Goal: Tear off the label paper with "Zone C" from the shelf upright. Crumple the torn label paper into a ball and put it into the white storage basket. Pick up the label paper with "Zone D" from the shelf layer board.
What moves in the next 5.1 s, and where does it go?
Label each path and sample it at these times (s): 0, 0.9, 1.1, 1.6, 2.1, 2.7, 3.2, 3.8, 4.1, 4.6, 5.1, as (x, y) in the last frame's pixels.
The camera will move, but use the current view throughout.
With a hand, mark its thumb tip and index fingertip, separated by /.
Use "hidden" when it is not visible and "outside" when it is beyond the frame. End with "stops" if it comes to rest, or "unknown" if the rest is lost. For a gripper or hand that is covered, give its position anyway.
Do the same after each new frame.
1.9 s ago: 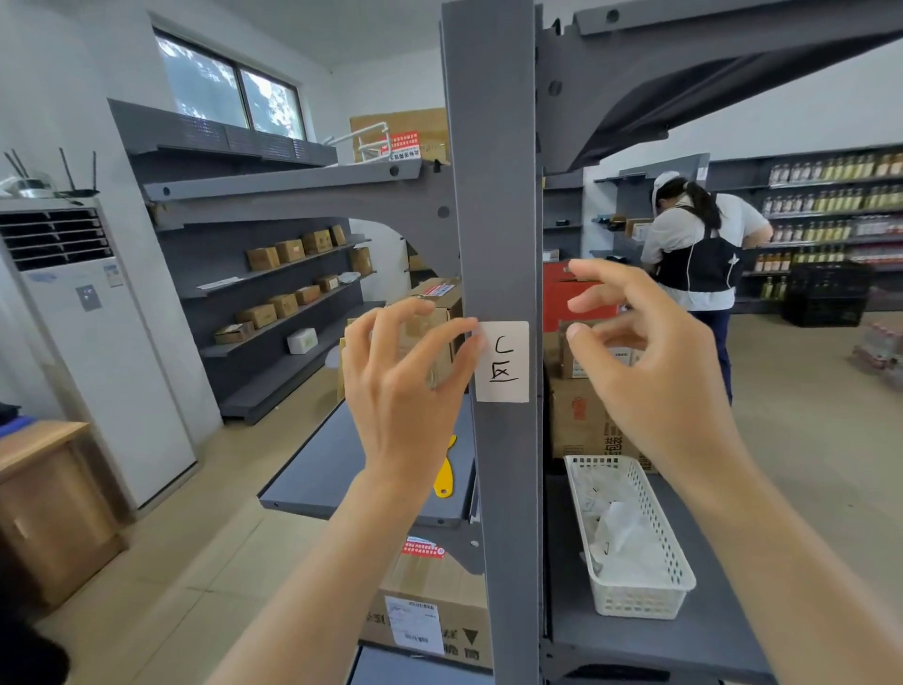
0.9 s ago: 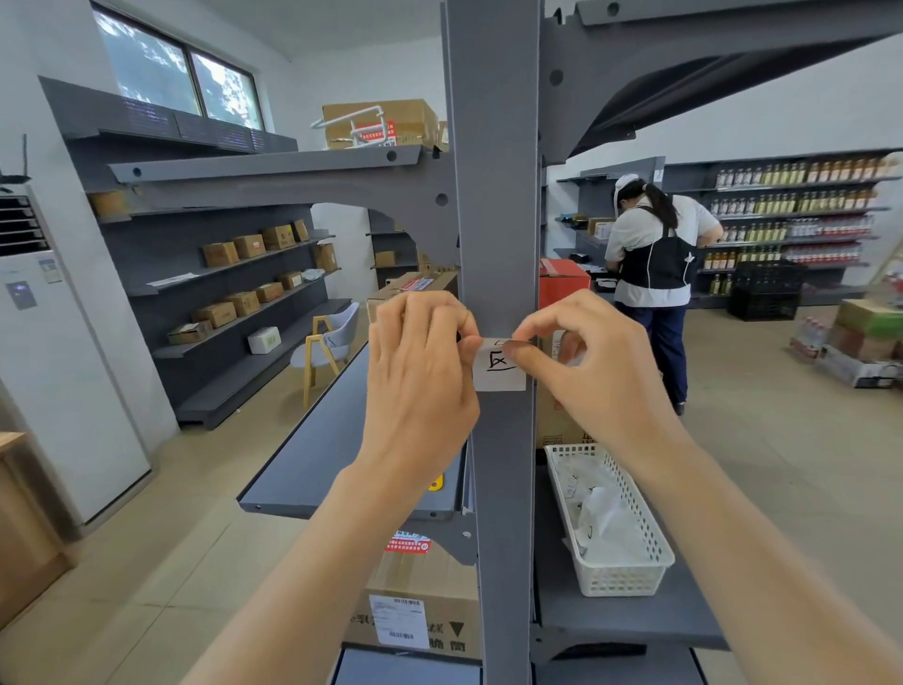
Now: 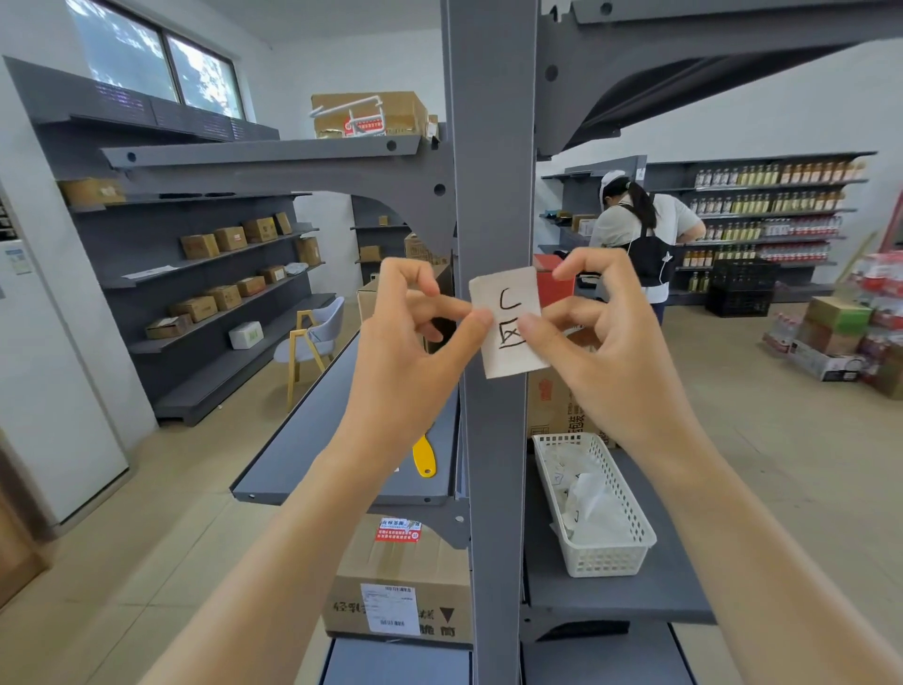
white "Zone C" label paper: (509, 322) (529, 352) (537, 357) (571, 342) (649, 359) (617, 445) (598, 481) (595, 499) stops
left hand: (483, 308)/(439, 299) (521, 345)/(528, 312) (525, 343)/(522, 340) (564, 339)/(570, 332) (639, 373)/(674, 349) (608, 438)/(619, 447) (572, 474)/(585, 488) (612, 414)/(626, 381) (493, 404)/(519, 376) (318, 405)/(317, 361) (361, 436)/(347, 409)
right hand: (523, 319)/(549, 282) (543, 362)/(538, 321) (550, 349)/(543, 338) (598, 311)/(587, 306) (635, 357)/(637, 337) (618, 434)/(616, 430) (625, 472)/(605, 462) (643, 413)/(634, 393) (544, 393)/(553, 384) (373, 377)/(358, 362) (388, 432)/(377, 413)

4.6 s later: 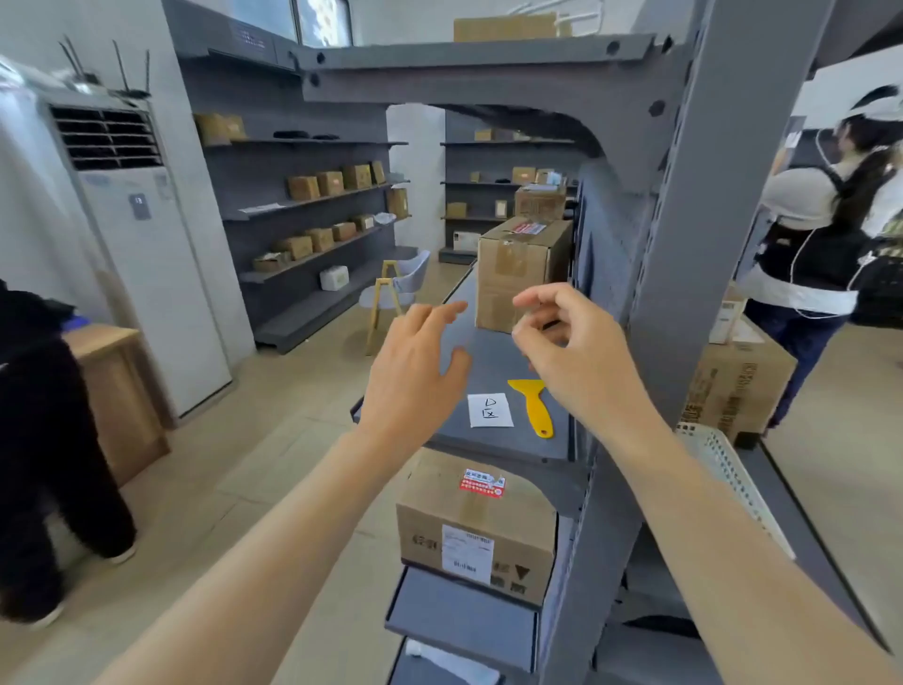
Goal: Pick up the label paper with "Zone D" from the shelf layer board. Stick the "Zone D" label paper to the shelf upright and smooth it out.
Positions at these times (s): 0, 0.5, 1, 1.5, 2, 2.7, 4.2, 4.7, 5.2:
white "Zone D" label paper: (490, 410) (490, 410) (485, 405) (490, 326) (600, 284) (698, 292) outside outside outside
translucent label backing paper: hidden hidden hidden hidden hidden hidden (847, 385) (781, 460) (721, 466)
left hand: (456, 346)/(459, 300) (480, 386)/(464, 356) (489, 410)/(475, 391) (480, 331)/(468, 301) (554, 341)/(548, 296) (630, 339)/(614, 277) (787, 374)/(837, 368) (781, 437)/(810, 428) (756, 474)/(748, 462)
right hand: (525, 324)/(512, 306) (508, 386)/(497, 365) (488, 401)/(493, 392) (498, 321)/(491, 287) (612, 281)/(596, 267) (705, 286)/(692, 271) outside outside outside

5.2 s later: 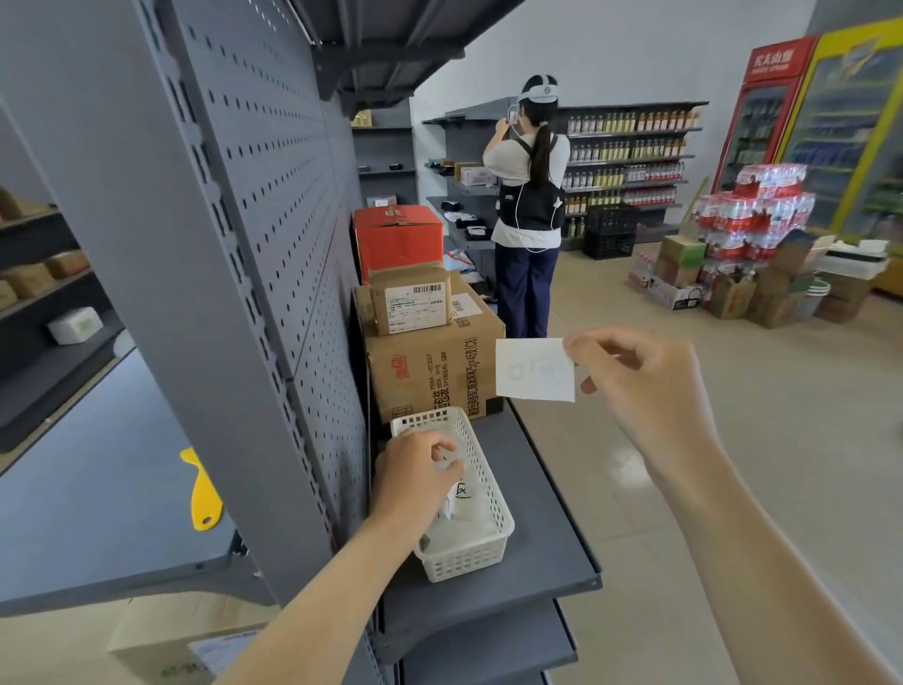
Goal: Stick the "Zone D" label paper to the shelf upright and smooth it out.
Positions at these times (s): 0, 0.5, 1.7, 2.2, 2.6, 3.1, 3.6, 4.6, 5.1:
white "Zone D" label paper: (535, 369) (494, 339) (147, 313) (172, 311) (169, 309) (177, 310) (194, 302) stops
translucent label backing paper: (446, 459) hidden (354, 523) stops
left hand: (464, 463)/(458, 452) (459, 295)/(501, 334) (77, 300)/(86, 338) (113, 290)/(123, 337) (104, 233)/(84, 271) (112, 248)/(64, 269) (173, 371)/(123, 337) (128, 313)/(135, 355) (133, 284)/(112, 363)
right hand: (573, 340)/(561, 349) (523, 323)/(514, 315) (186, 247)/(209, 310) (197, 242)/(254, 324) (160, 232)/(250, 282) (177, 248)/(259, 279) (200, 361)/(279, 340) (154, 323)/(265, 321) (167, 289)/(268, 316)

